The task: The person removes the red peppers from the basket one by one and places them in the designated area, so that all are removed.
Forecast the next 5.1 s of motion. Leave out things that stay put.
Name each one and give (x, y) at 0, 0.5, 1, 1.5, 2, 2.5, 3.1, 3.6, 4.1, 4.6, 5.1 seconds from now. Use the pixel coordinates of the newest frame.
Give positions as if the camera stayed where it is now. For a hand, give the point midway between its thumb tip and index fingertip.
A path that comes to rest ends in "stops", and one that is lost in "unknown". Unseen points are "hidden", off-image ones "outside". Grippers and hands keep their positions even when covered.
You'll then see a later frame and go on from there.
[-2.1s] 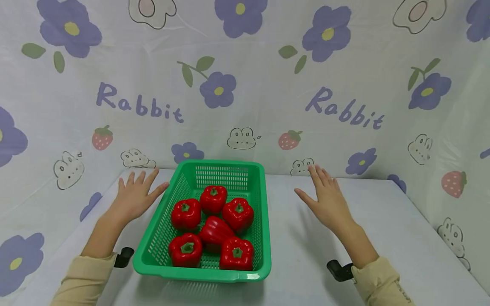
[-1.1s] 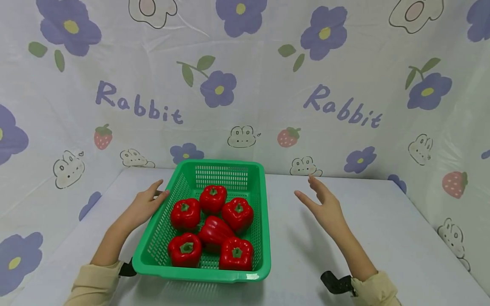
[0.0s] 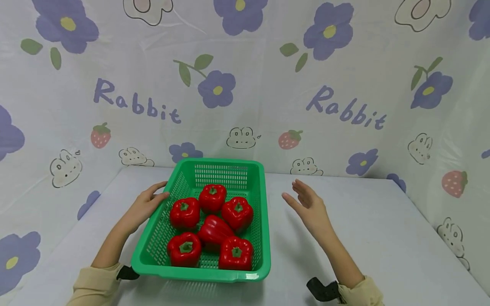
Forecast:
right hand: (290, 185) (278, 186) (264, 189) (254, 191) (244, 195) (236, 198) (220, 206) (208, 213) (199, 219) (195, 225) (194, 228)

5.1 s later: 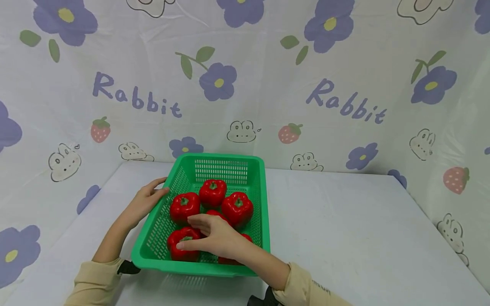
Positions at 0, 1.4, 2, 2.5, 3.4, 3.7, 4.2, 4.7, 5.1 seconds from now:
right hand: (194, 223) (192, 229) (191, 229) (192, 231) (191, 233) (191, 233) (191, 233) (191, 232) (191, 227)

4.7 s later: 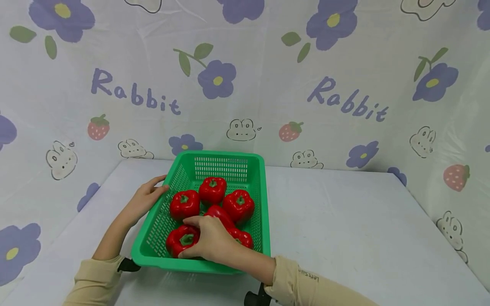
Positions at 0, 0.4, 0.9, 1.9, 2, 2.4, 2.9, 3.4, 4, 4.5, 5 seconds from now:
red bell pepper: (183, 241) (183, 239) (188, 229) (224, 197) (228, 193) (247, 182) (269, 175) (286, 178) (294, 189) (294, 195) (294, 197)
right hand: (191, 230) (191, 225) (197, 215) (231, 184) (235, 181) (255, 172) (277, 166) (292, 169) (297, 180) (296, 185) (295, 187)

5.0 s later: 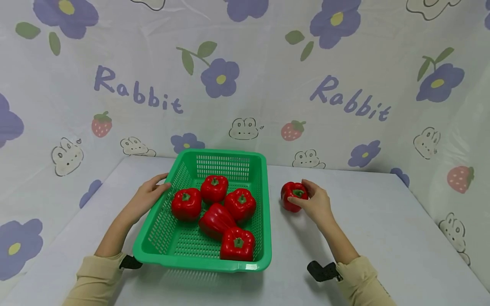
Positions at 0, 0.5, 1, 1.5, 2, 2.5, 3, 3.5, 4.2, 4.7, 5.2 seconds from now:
right hand: (296, 186) (296, 185) (298, 185) (303, 180) (298, 178) (291, 181) (279, 187) (268, 194) (259, 197) (251, 201) (242, 206)

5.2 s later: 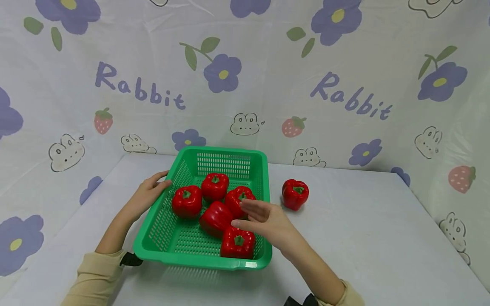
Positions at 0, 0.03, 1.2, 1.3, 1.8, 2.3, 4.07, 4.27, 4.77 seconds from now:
red bell pepper: (238, 243) (238, 243) (238, 243) (238, 243) (237, 243) (234, 241) (267, 199) (277, 194) (298, 183)
right hand: (242, 205) (242, 205) (235, 226) (235, 227) (237, 231) (234, 227) (276, 186) (286, 182) (307, 172)

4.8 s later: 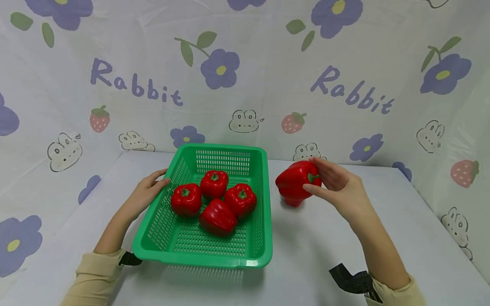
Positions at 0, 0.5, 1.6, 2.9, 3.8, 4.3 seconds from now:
red bell pepper: (299, 180) (316, 177) (335, 188) (333, 193) (328, 193) (325, 193)
right hand: (307, 169) (325, 166) (341, 176) (335, 180) unknown

